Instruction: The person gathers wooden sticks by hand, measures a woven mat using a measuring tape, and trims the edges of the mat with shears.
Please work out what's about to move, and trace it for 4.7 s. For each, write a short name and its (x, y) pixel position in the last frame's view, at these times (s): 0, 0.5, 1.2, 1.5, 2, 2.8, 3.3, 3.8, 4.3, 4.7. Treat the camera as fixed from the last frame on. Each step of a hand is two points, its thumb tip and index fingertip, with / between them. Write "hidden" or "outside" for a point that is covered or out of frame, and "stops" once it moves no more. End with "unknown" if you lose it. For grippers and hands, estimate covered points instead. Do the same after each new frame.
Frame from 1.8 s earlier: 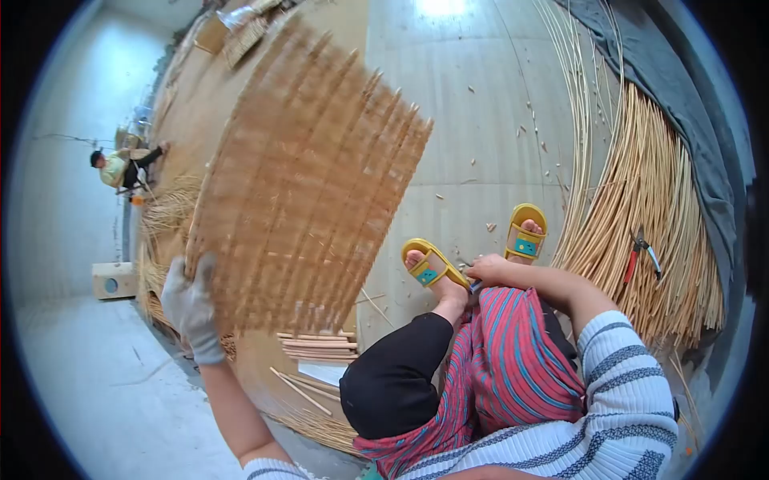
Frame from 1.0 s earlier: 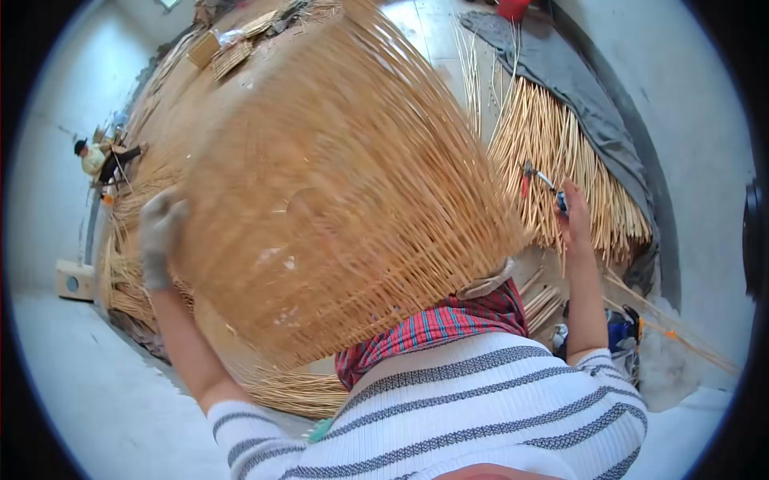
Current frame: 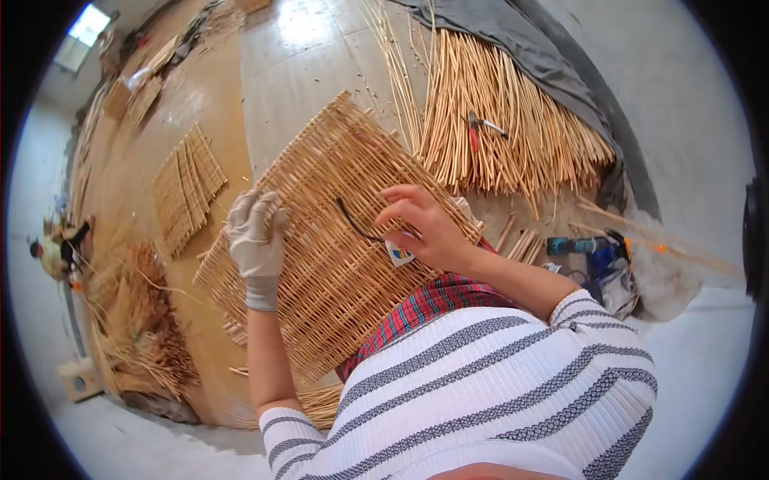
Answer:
woven wicker mat: (336, 240) (373, 208) (399, 208) (394, 210) (313, 246) (282, 284) (288, 274) (268, 293) (272, 287) (267, 284)
thin wicker strand: (175, 290) hidden hidden hidden hidden (149, 317) (151, 301) (137, 307) (150, 285) (147, 286)
left hand: (277, 211)/(264, 192) (419, 172)/(415, 140) (405, 158)/(408, 146) (463, 207)/(479, 189) (445, 203)/(449, 165) (254, 354)/(248, 346) (244, 313)/(233, 309) (227, 298)/(222, 299) (225, 291)/(223, 288) (216, 282)/(214, 268)
right hand: (388, 234)/(388, 222) (410, 215)/(435, 168) (447, 173)/(449, 166) (519, 190)/(515, 196) (478, 195)/(475, 181) unknown

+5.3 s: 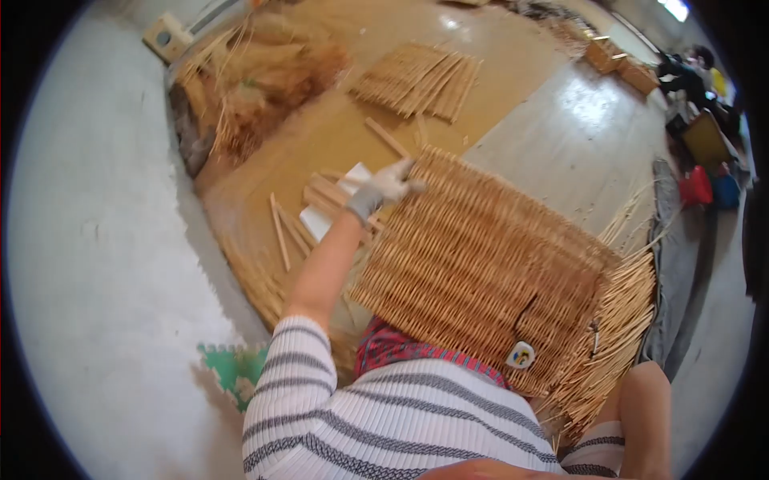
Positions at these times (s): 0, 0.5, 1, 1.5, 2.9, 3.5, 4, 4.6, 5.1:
woven wicker mat: (483, 264) (499, 270) (502, 272) (474, 283) (498, 271) (497, 260) (485, 254) (483, 248) (486, 254)
blue and white tape measure: (520, 355) (520, 355) (520, 355) (520, 355) (520, 355) (523, 361) (504, 304) (520, 294) (518, 301)
thin wicker strand: (418, 110) (435, 102) (450, 101) (447, 138) (456, 123) (444, 116) (410, 111) (398, 116) (411, 119)
left hand: (425, 185)/(419, 158) (443, 192)/(419, 152) (451, 191)/(430, 148) (405, 181)/(391, 159) (393, 234)/(386, 214) (471, 186)/(452, 165) (499, 293)/(514, 274) (506, 286)/(511, 262) (503, 286)/(506, 267)

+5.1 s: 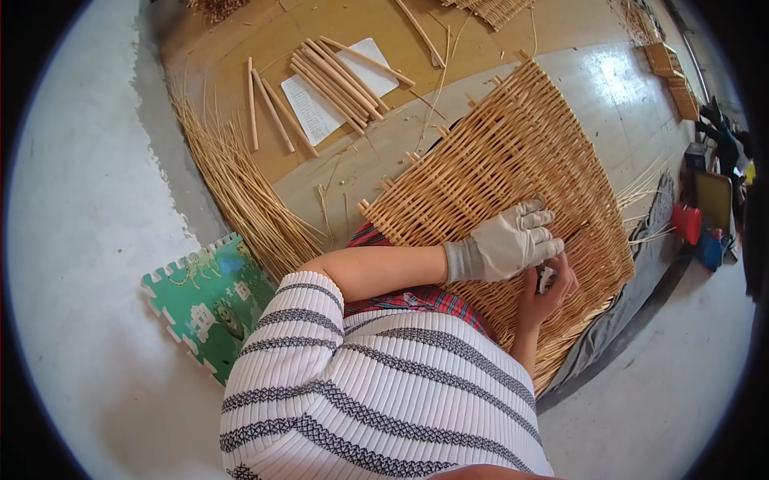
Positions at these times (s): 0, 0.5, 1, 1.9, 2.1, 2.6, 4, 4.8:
woven wicker mat: (511, 198) (511, 201) (511, 201) (523, 219) (508, 223) (515, 230) (525, 216) (501, 214)
blue and white tape measure: (546, 278) (548, 277) (609, 373) (567, 372) (540, 402) (525, 402) (639, 304) (636, 333)
thin wicker strand: (533, 26) (543, 17) (543, 17) hidden hidden hidden (567, 48) (597, 53)
left hand: (542, 262)/(552, 243) (537, 288)/(537, 261) (587, 321)/(580, 309) (623, 247)/(629, 250) (626, 244)/(627, 242) (628, 251)/(630, 247) (535, 124)/(508, 63) (537, 116)/(530, 66)
right hand: (534, 267)/(559, 255) (557, 287)/(573, 251) (574, 338)/(576, 331) (563, 332)/(552, 329) (524, 361)/(510, 361) (513, 358)/(502, 353) (623, 253)/(618, 256) (625, 295)/(621, 295)

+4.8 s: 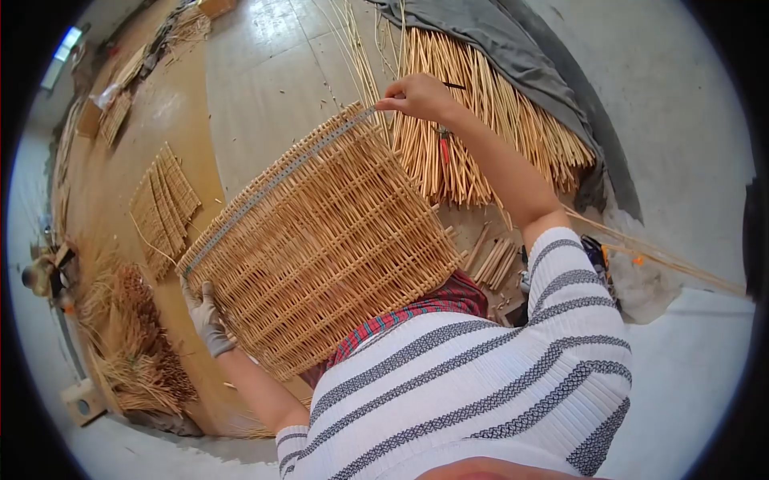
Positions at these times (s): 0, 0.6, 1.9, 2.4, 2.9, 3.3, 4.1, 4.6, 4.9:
woven wicker mat: (324, 246) (322, 245) (315, 249) (292, 259) (282, 270) (240, 335) (299, 278) (316, 244) (314, 253)
blue and white tape measure: (408, 98) (408, 104) (471, 213) (346, 287) (336, 304) (328, 329) (445, 288) (473, 238) (471, 229)
thin wicker strand: (147, 240) (153, 244) hidden hidden (147, 272) (144, 324) (145, 281) (147, 259) (146, 263)
left hand: (205, 279)/(181, 275) (206, 279)/(181, 275) (201, 294)/(186, 290) (178, 302)/(184, 294) (170, 253)/(183, 253) (211, 337)/(216, 327) (255, 383)/(259, 377) (263, 380)/(262, 369) (267, 384)/(265, 372)
right hand: (375, 111)/(391, 103) (374, 112)/(381, 104) (453, 188)/(446, 200) (322, 272)/(326, 271) (319, 296)/(319, 295) (303, 315)/(279, 290) (446, 262)/(449, 257) (455, 260)/(460, 250) (461, 248)/(463, 239)

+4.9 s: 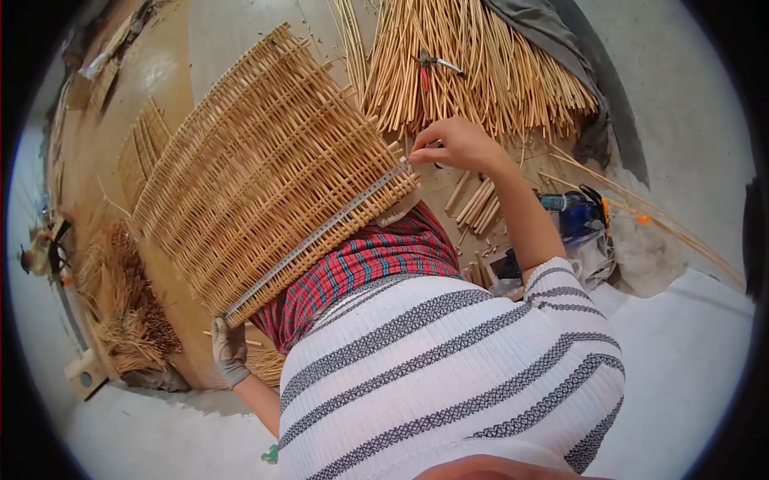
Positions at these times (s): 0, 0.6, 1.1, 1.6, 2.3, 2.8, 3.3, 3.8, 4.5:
woven wicker mat: (270, 180) (271, 179) (270, 180) (253, 193) (253, 193) (253, 193) (253, 193) (253, 193) (252, 207)
blue and white tape measure: (435, 146) (428, 150) (427, 150) (415, 178) (339, 214) (199, 282) (196, 76) (238, 158) (259, 209)
thin wicker strand: (108, 200) (108, 198) (107, 203) (106, 227) (144, 263) (196, 301) (217, 275) hidden hidden
left hand: (218, 321)/(219, 310) (216, 321)/(219, 308) (216, 322)/(217, 308) (153, 292)/(160, 286) (146, 342)/(139, 344) (223, 300)/(235, 303) (244, 350)/(242, 345) (277, 370)/(283, 368) (183, 286)/(192, 278)
right hand: (415, 161)/(421, 154) (413, 162)/(412, 156) (411, 161)/(404, 156) (361, 173)/(373, 178) (293, 207)/(294, 211) (163, 278)/(167, 280) (191, 42)/(193, 50) (214, 144)/(220, 147) (227, 203)/(233, 206)

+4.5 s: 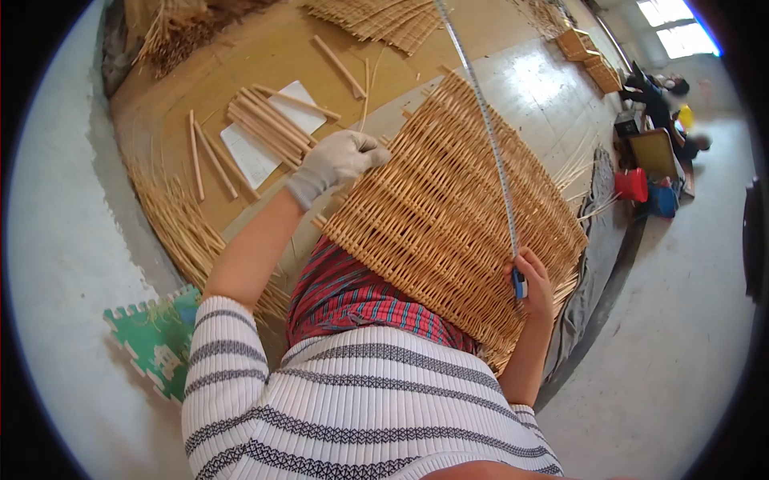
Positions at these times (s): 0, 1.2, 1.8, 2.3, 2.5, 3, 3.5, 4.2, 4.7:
woven wicker mat: (451, 216) (474, 227) (455, 217) (536, 257) (540, 257) (521, 248) (527, 265) (501, 239) (504, 248)
blue and white tape measure: (519, 283) (594, 273) (573, 244) (520, 282) (486, 303) stops
left hand: (387, 158)/(380, 159) (456, 122)/(446, 86) (432, 114)/(419, 78) (576, 201)/(593, 182) (588, 254)/(605, 248) (587, 251)/(588, 244) (580, 258)/(589, 250) (557, 274)/(563, 281) (547, 302)/(553, 306)
right hand: (522, 253)/(517, 257) (584, 258)/(582, 266) (592, 251)/(589, 247) (516, 291)/(521, 284) (544, 294)/(562, 274) (554, 262)/(568, 263) (556, 288)/(568, 279) (519, 296)/(541, 289) (526, 327)/(524, 321)

